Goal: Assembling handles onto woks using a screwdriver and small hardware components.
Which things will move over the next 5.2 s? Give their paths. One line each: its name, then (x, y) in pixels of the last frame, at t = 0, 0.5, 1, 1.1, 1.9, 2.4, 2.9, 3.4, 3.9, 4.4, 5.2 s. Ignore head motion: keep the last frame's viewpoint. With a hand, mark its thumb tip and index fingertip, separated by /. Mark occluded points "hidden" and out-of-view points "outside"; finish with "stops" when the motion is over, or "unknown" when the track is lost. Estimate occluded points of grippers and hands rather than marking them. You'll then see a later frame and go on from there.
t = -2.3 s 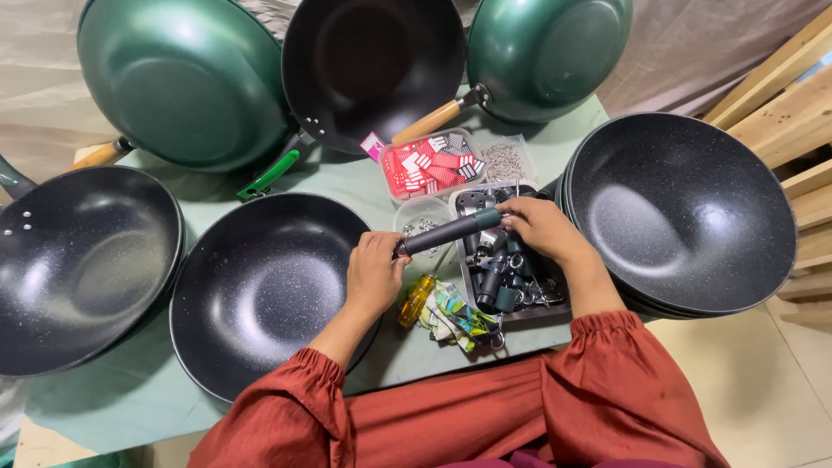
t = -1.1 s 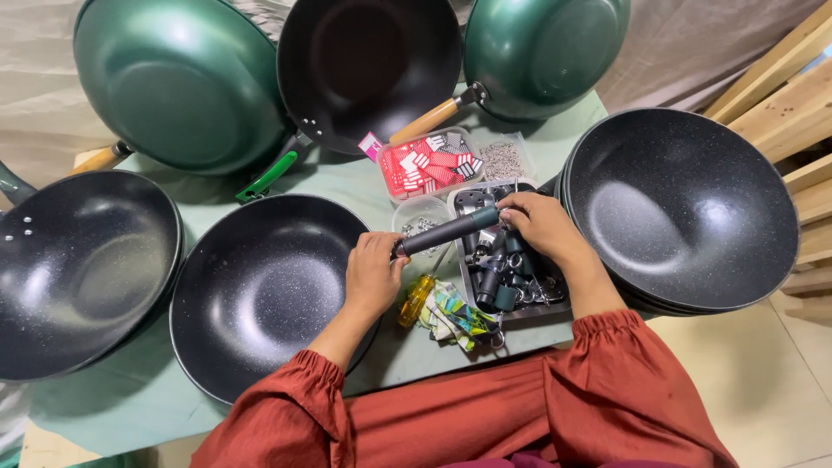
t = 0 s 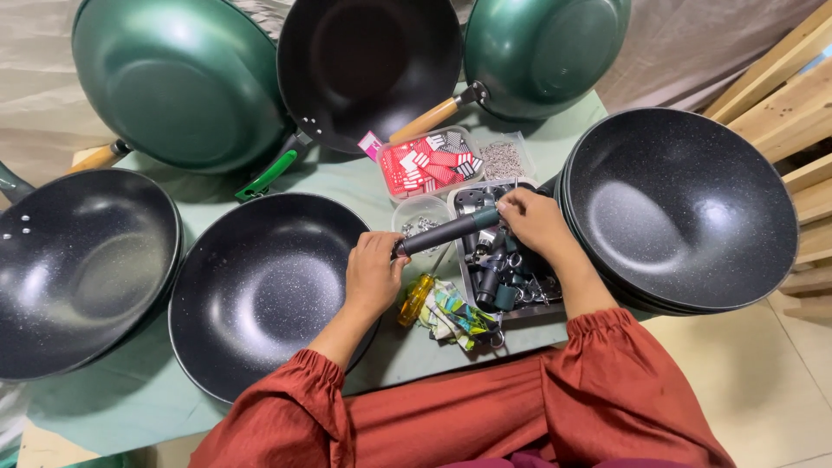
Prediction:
left hand: (405, 260)/(401, 240) (405, 259)/(399, 239) (406, 261)/(401, 240) (405, 260)/(401, 239) (405, 259)/(401, 239) (406, 259)/(400, 240) (405, 260)/(400, 241) (405, 260)/(400, 240) (406, 261)/(400, 241) (408, 261)/(399, 240) (458, 164)/(452, 153)
right hand: (502, 207)/(501, 208) (509, 215)/(497, 200) (504, 212)/(503, 222) (501, 209)/(499, 216) (504, 223)/(496, 202) (499, 206)/(497, 207) (500, 206)/(494, 209) (497, 204)/(489, 202) (497, 205)/(491, 204) (520, 186)/(511, 181) (504, 145)/(500, 144)

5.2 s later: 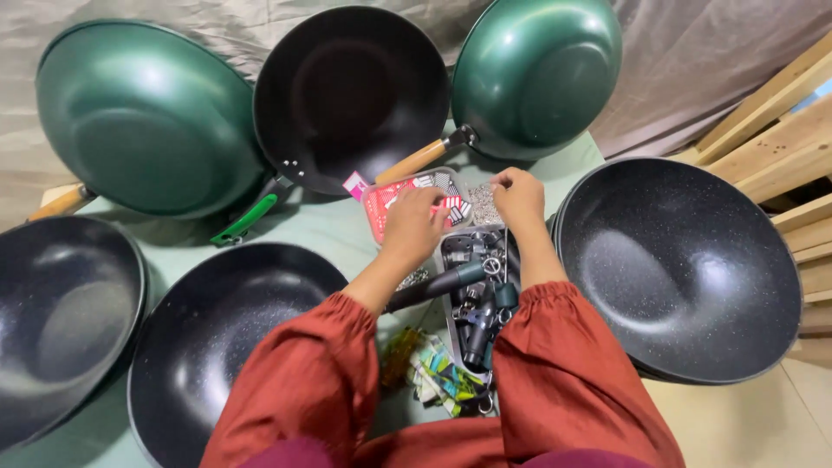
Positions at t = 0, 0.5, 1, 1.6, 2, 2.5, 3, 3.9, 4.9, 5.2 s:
small silver ball chain: hidden hidden hidden (477, 171) (439, 173) hidden hidden (367, 256) (362, 325) (367, 327)
red tag with white stripes: hidden hidden hidden hidden hidden (409, 193) (410, 190) (375, 275) (340, 344) (336, 344)
left hand: (447, 209)/(442, 198) (482, 196)/(476, 195) (476, 195)/(476, 192) (475, 180)/(475, 173) (429, 176)/(431, 170) (399, 191)/(402, 184) (409, 196)/(407, 193) (377, 272)/(376, 267) (369, 337)/(379, 329) (363, 340)/(370, 340)
right hand: (495, 187)/(491, 185) (493, 191)/(494, 192) (489, 186)/(491, 186) (488, 153)/(486, 153) (449, 159)/(450, 156) (423, 192)/(411, 191) (416, 198)/(413, 190) (375, 251)/(372, 253) (382, 331)/(357, 315) (383, 334)/(360, 321)

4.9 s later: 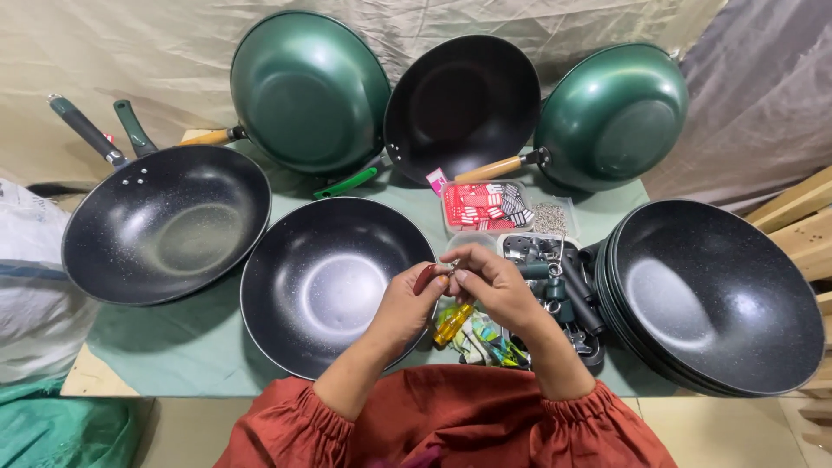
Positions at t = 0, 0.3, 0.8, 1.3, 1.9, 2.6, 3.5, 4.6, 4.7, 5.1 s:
small silver ball chain: (445, 266) (448, 269) (440, 270) (439, 266) (445, 260) (448, 258) (454, 254) (469, 250) stops
red tag with white stripes: (424, 278) (417, 281) (415, 280) (403, 273) (411, 264) (420, 262) (432, 263) (435, 267) (434, 266) (424, 256)
left hand: (448, 277)/(456, 273) (439, 282)/(444, 285) (436, 278)/(442, 283) (424, 270)/(429, 273) (432, 262)/(436, 264) (444, 259)/(446, 260) (454, 260)/(456, 263) (459, 269)/(460, 272) (458, 267)/(460, 270) (452, 258)/(459, 253)
right hand: (460, 273)/(444, 257) (463, 273)/(447, 259) (457, 268)/(446, 258) (451, 268)/(443, 257) (459, 255)/(450, 249) (457, 247)/(448, 239) (463, 247)/(451, 242) (478, 241)/(481, 221) (480, 240)/(483, 221) (488, 233)/(489, 222)

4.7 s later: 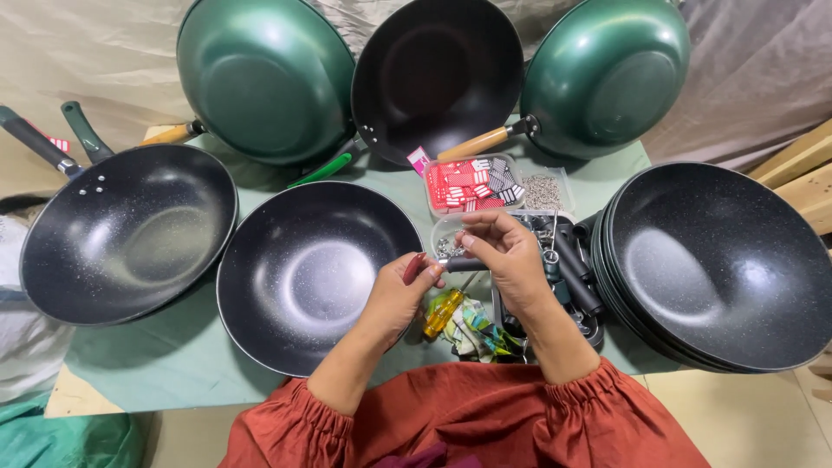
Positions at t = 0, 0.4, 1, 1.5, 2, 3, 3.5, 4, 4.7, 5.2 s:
small silver ball chain: (450, 250) (453, 249) (450, 247) (440, 251) (433, 257) (434, 262) (427, 262) (431, 262) (427, 267) (426, 268)
red tag with white stripes: (413, 268) (401, 260) (394, 260) (389, 258) (393, 258) (408, 270) (401, 268) (414, 281) (419, 296) (420, 297)
left hand: (440, 268)/(442, 271) (431, 261)/(439, 254) (430, 260)/(432, 250) (422, 252)/(423, 251) (421, 252)/(423, 259) (432, 264)/(435, 264) (421, 262)/(423, 265) (407, 261)/(430, 269) (416, 265)/(440, 294) (419, 270)/(439, 304)
right hand: (461, 239)/(463, 218) (470, 230)/(470, 218) (465, 232)/(466, 220) (451, 243)/(452, 228) (437, 253)/(438, 239) (435, 273)/(428, 248) (435, 272)/(429, 264) (441, 256)/(435, 252) (434, 268)/(425, 266) (434, 271)/(424, 268)

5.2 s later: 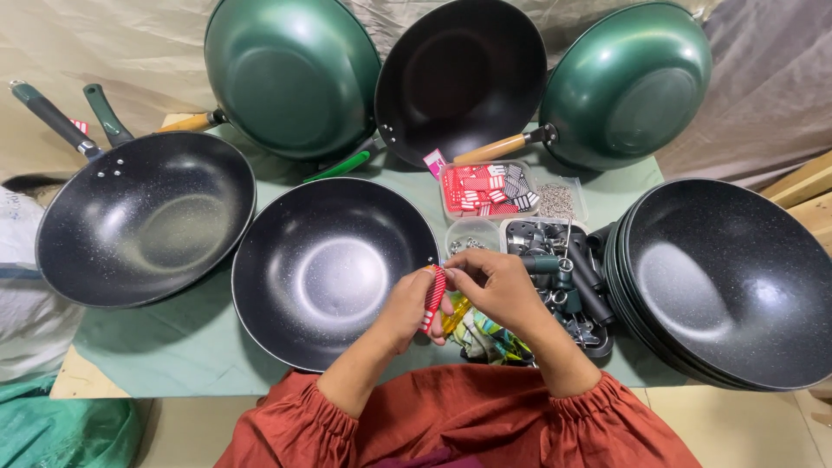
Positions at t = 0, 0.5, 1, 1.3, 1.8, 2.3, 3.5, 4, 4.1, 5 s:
small silver ball chain: (442, 268) (439, 270) (440, 267) (441, 266) (441, 269) (441, 269) (434, 257) (427, 249) (429, 243) (452, 246)
red tag with white stripes: (433, 296) (433, 291) (430, 299) (433, 299) (433, 302) (439, 303) (425, 266) (413, 259) (416, 252) (428, 252)
left hand: (433, 270)/(452, 305) (433, 263)/(450, 287) (433, 266)/(441, 279) (434, 265)/(441, 274) (439, 270)/(444, 273) (440, 269)/(443, 271) (404, 248)/(409, 251) (402, 243)/(407, 248) (397, 238)/(402, 243) (421, 230)/(423, 234)
right hand: (451, 271)/(441, 267) (449, 275)/(441, 274) (451, 274)/(445, 271) (451, 271)/(446, 270) (447, 273)/(443, 272) (447, 267)/(443, 268) (461, 257)/(451, 251) (445, 244)/(439, 241) (451, 241)/(445, 238) (467, 241)/(463, 232)

